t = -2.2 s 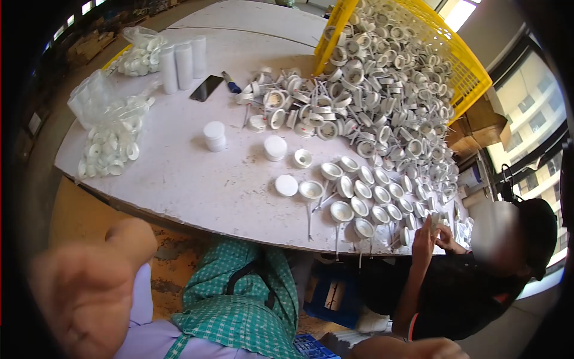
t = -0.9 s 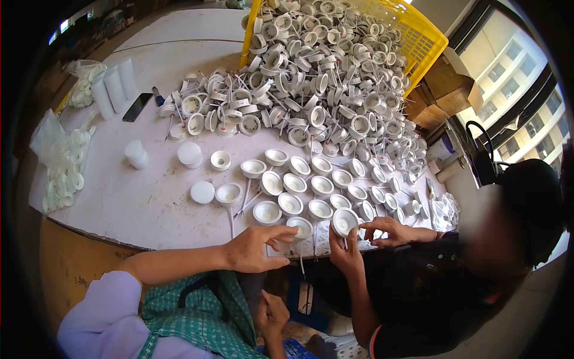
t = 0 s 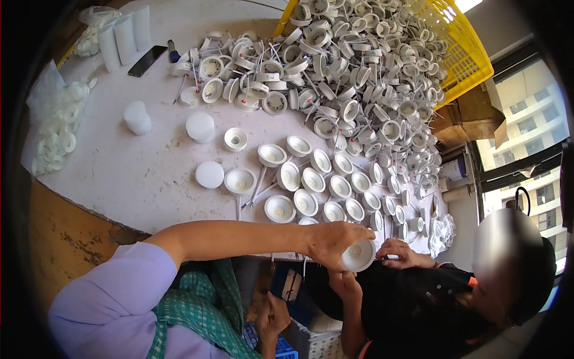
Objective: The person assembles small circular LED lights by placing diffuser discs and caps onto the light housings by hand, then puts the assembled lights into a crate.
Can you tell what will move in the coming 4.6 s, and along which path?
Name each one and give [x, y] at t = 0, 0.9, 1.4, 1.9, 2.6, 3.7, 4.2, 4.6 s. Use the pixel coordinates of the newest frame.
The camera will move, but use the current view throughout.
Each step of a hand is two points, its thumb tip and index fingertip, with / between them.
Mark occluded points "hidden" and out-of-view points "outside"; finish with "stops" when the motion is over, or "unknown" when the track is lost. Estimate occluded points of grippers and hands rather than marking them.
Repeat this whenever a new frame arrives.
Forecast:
white round LED housing with wire: [358, 254] [180, 337] [159, 297] [164, 285] [163, 282] [162, 282] [163, 284] [166, 287]
left hand: [347, 272]/[371, 236] [220, 311]/[248, 289] [190, 290]/[196, 247] [190, 269]/[200, 251] [184, 266]/[194, 249] [185, 265]/[194, 250] [187, 267]/[196, 251] [188, 270]/[195, 253]
right hand: [269, 300]/[270, 294] [241, 305]/[250, 285] [211, 282]/[214, 268] [208, 277]/[214, 261] [207, 269]/[213, 254] [199, 272]/[209, 255] stops

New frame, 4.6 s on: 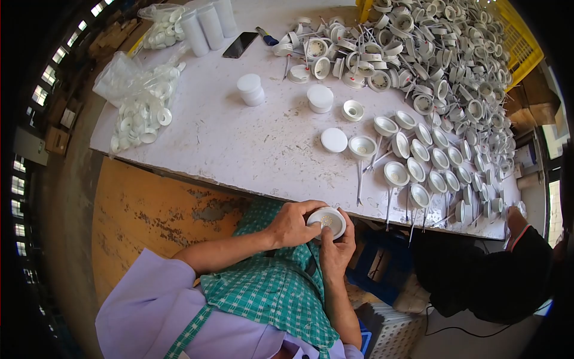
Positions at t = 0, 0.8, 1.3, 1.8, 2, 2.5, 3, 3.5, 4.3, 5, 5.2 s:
white round LED housing with wire: [326, 223] [328, 222] [334, 220] [332, 214] [333, 214] [311, 198] [281, 146] [278, 133] [290, 162] stops
left hand: [318, 224]/[326, 208] [317, 224]/[325, 209] [320, 223]/[329, 207] [317, 216]/[327, 202] [320, 219]/[329, 201] [302, 226]/[319, 177] [275, 154]/[290, 132] [267, 140]/[282, 121] [279, 188]/[300, 146] [279, 187]/[298, 143] [286, 185]/[297, 141]
right hand: [327, 227]/[339, 210] [329, 230]/[339, 212] [332, 232]/[339, 213] [335, 236]/[349, 216] [330, 235]/[336, 218] [309, 224]/[314, 204] [306, 176]/[319, 158] [311, 176]/[321, 161] [294, 192]/[286, 169] [306, 186]/[304, 174] [302, 188]/[304, 170]

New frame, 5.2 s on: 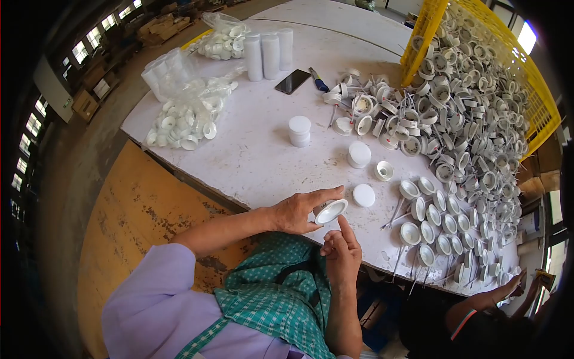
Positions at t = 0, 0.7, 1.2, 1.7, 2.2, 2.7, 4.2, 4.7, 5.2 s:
white round LED housing with wire: [330, 211] [327, 217] [324, 225] [332, 222] [339, 215] [341, 215] [335, 220] stops
left hand: [322, 228]/[341, 194] [324, 237]/[336, 197] [312, 245]/[340, 205] [310, 240]/[340, 212] [329, 221]/[334, 199] [331, 212]/[335, 198] [331, 214]/[332, 203] [329, 216]/[333, 206] [325, 224]/[333, 206]
right hand: [336, 234]/[338, 218] [328, 235]/[332, 219] [338, 233]/[344, 221] [339, 226]/[342, 222] [346, 222]/[348, 222] [345, 221]/[347, 222] [342, 223]/[340, 226] stops

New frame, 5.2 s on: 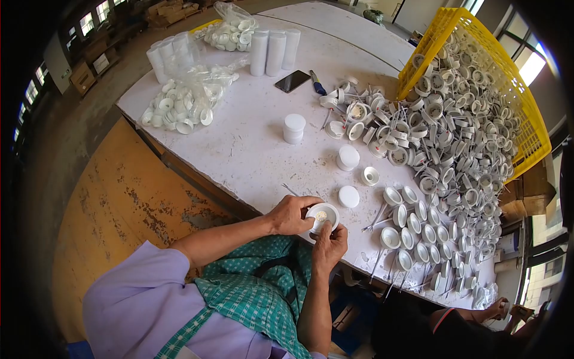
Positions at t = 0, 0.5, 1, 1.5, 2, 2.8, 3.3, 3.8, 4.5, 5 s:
white round LED housing with wire: [322, 219] [321, 219] [321, 219] [322, 219] [325, 217] [342, 223] [352, 220] [384, 198] [419, 199] [443, 223]
left hand: [312, 218]/[320, 202] [312, 216]/[322, 201] [312, 218]/[319, 203] [309, 222]/[320, 204] [316, 232]/[328, 199] [328, 235]/[343, 206] [335, 230]/[347, 205] [365, 211]/[372, 179] [402, 214]/[415, 190] [428, 233]/[437, 217]
right hand: [329, 221]/[327, 224] [327, 222]/[327, 223] [328, 222]/[326, 224] [327, 226]/[326, 224] [325, 227]/[330, 218] [330, 233]/[345, 221] [339, 243]/[354, 233] [330, 255]/[340, 245] [349, 265]/[357, 260] [358, 268]/[364, 263]

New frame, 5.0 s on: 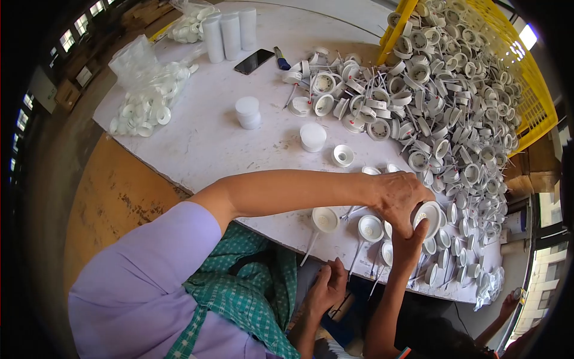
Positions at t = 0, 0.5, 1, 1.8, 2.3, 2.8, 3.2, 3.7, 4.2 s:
white round LED housing with wire: [427, 219] [488, 267] hidden hidden hidden hidden hidden hidden hidden
white diffuser disc: hidden hidden [316, 183] [305, 183] [299, 236] [296, 247] [330, 259] [346, 245] [337, 242]
left hand: [408, 231]/[422, 208] [344, 192]/[353, 174] [309, 184]/[298, 176] [296, 180]/[292, 180] [293, 240]/[293, 237] [285, 246]/[282, 251] [298, 242]/[294, 227] [324, 234]/[317, 207] [316, 245]/[324, 209]
right hand: [327, 268]/[335, 261] [319, 244]/[346, 232] [326, 249]/[348, 240] [328, 251]/[341, 242] [308, 246]/[300, 246] [303, 254]/[298, 257] [333, 267]/[330, 263] [351, 251]/[355, 244] [343, 247]/[347, 238]

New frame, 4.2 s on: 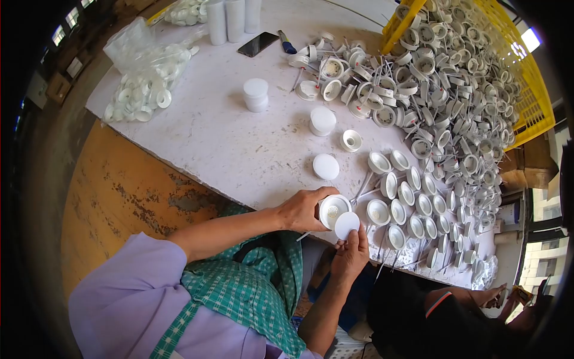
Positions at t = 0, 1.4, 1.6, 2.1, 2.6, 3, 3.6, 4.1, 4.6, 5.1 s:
white round LED housing with wire: [335, 211] [318, 222] [316, 221] [312, 220] [310, 220] [300, 217] [275, 208] [262, 216] [200, 236] [142, 269]
white diffuser disc: [347, 226] [318, 223] [315, 221] [311, 220] [308, 219] [299, 217] [273, 209] [260, 216] [195, 236] [139, 270]
left hand: [330, 228]/[338, 193] [310, 234]/[319, 205] [307, 228]/[316, 204] [304, 226]/[312, 202] [306, 228]/[311, 203] [295, 224]/[301, 201] [269, 207]/[277, 199] [255, 212]/[264, 208] [195, 246]/[193, 225] [140, 278]/[136, 270]
right hand: [356, 230]/[358, 222] [328, 229]/[331, 220] [325, 227]/[329, 218] [321, 226]/[326, 216] [318, 226]/[323, 218] [307, 223]/[311, 217] [280, 212]/[286, 210] [271, 213]/[271, 213] [194, 237]/[205, 233] [157, 259]/[159, 247]

